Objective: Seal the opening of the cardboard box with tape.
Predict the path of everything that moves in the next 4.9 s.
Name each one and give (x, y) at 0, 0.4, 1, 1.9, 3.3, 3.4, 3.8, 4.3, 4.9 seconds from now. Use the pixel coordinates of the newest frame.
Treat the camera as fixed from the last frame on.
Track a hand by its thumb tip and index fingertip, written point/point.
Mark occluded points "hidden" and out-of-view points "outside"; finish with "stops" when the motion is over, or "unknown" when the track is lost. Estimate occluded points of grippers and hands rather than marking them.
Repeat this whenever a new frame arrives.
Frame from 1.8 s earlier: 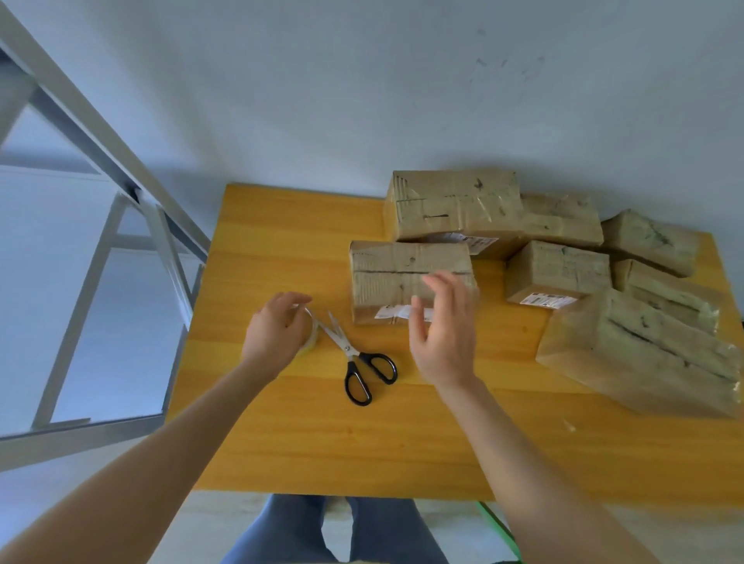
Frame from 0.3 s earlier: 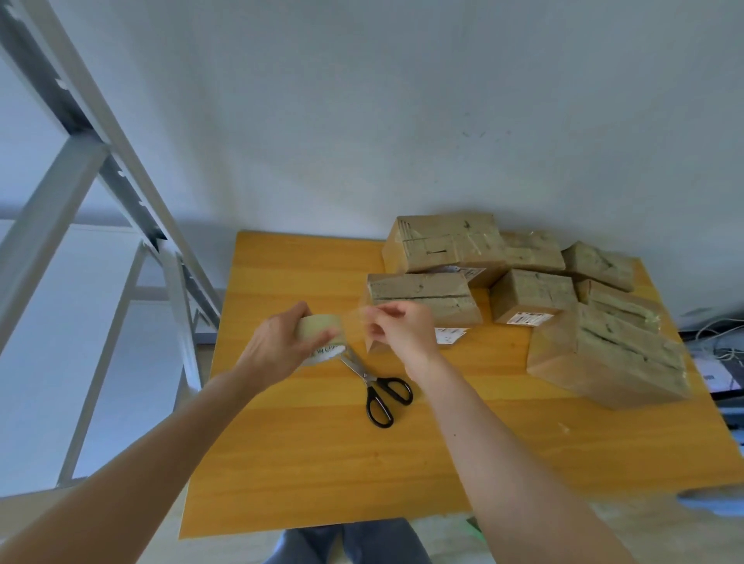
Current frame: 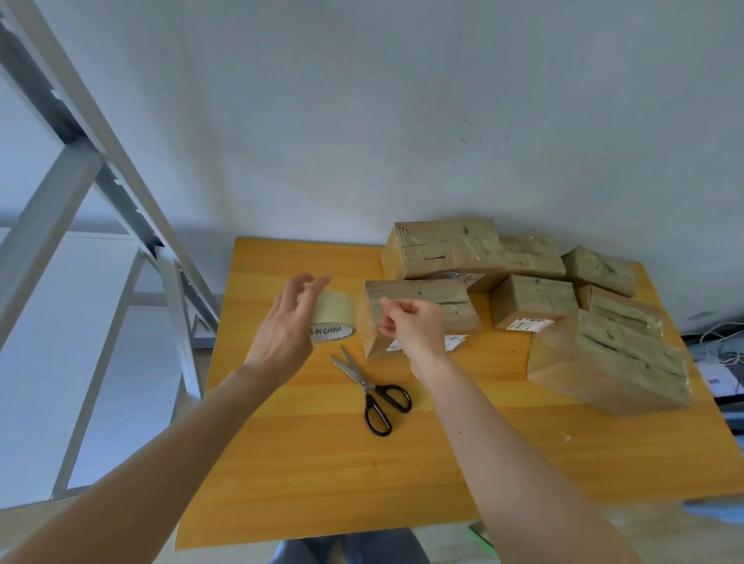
roll of clear packing tape: (331, 316) (329, 311) (334, 320) (326, 299) (383, 293) (383, 293) (380, 288) (393, 271) (379, 280)
small cardboard box with white label: (421, 314) (421, 314) (421, 314) (398, 306) (445, 314) (444, 313) (435, 321) (414, 314) (427, 319)
left hand: (288, 330)/(327, 281) (297, 321)/(358, 291) (299, 338)/(360, 304) (283, 311)/(340, 256) (351, 292)/(383, 257) (352, 292)/(384, 256) (348, 289)/(380, 236) (380, 273)/(377, 252) (351, 277)/(381, 251)
right hand: (387, 300)/(384, 306) (393, 285)/(393, 293) (394, 303)/(409, 299) (354, 331)/(373, 254) (450, 347)/(483, 260) (430, 345)/(459, 252) (403, 333)/(415, 263) (406, 331)/(432, 260) (450, 349)/(474, 283)

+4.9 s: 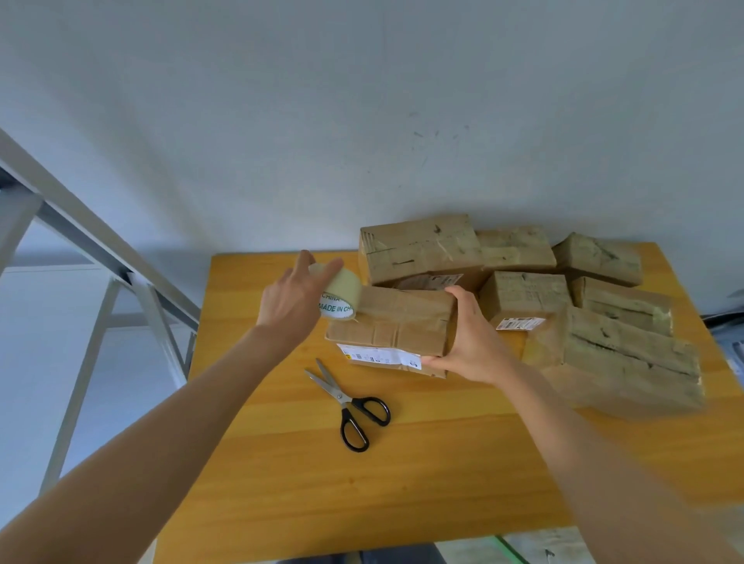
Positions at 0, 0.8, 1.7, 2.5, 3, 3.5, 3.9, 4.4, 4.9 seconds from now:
roll of clear packing tape: (337, 292) (326, 303) (334, 318) (315, 273) (315, 280) (307, 291) (309, 290) (316, 281) (323, 292)
small cardboard box with white label: (392, 329) (407, 334) (408, 334) (346, 321) (379, 322) (389, 315) (388, 317) (373, 321) (366, 323)
left hand: (307, 291)/(336, 261) (293, 312)/(338, 272) (305, 329)/(332, 286) (286, 275)/(277, 225) (287, 279)/(305, 250) (280, 296)/(299, 258) (278, 295)/(302, 255) (278, 285)/(308, 233) (293, 281)/(345, 234)
right hand: (418, 360)/(442, 286) (435, 373)/(463, 303) (340, 357)/(353, 297) (336, 338)/(350, 260) (387, 358)/(406, 280) (391, 345)/(420, 261) (336, 339)/(367, 264) (338, 333)/(366, 254) (385, 353)/(414, 284)

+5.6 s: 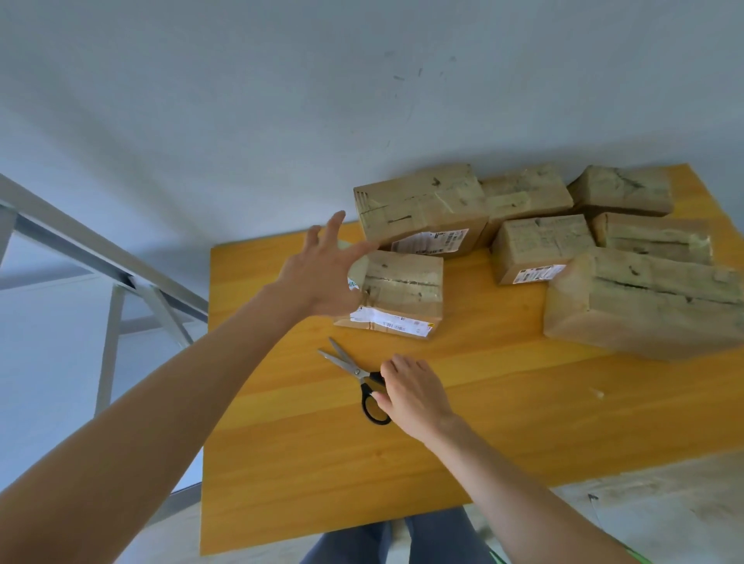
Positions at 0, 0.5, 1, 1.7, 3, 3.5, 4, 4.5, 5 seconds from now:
roll of clear packing tape: (352, 274) (333, 266) (313, 258) hidden (275, 346) (273, 361) (268, 364) stops
black-handled scissors: (364, 377) (372, 371) (419, 344) (425, 324) (381, 390) (367, 401) stops
left hand: (359, 290)/(376, 238) (374, 263)/(375, 243) (368, 261)/(381, 244) (359, 262)/(374, 248) (271, 350)/(271, 334) (289, 376)/(283, 378) (326, 324)/(324, 296) (364, 296)/(358, 263) (356, 294)/(332, 248)
right hand: (372, 392)/(386, 375) (370, 390)/(392, 379) (404, 347)/(407, 382) (405, 321)/(417, 357) (389, 412)/(403, 379) (392, 403)/(386, 382) (368, 345)/(373, 302) (367, 307)/(381, 258) (400, 288)/(446, 251)

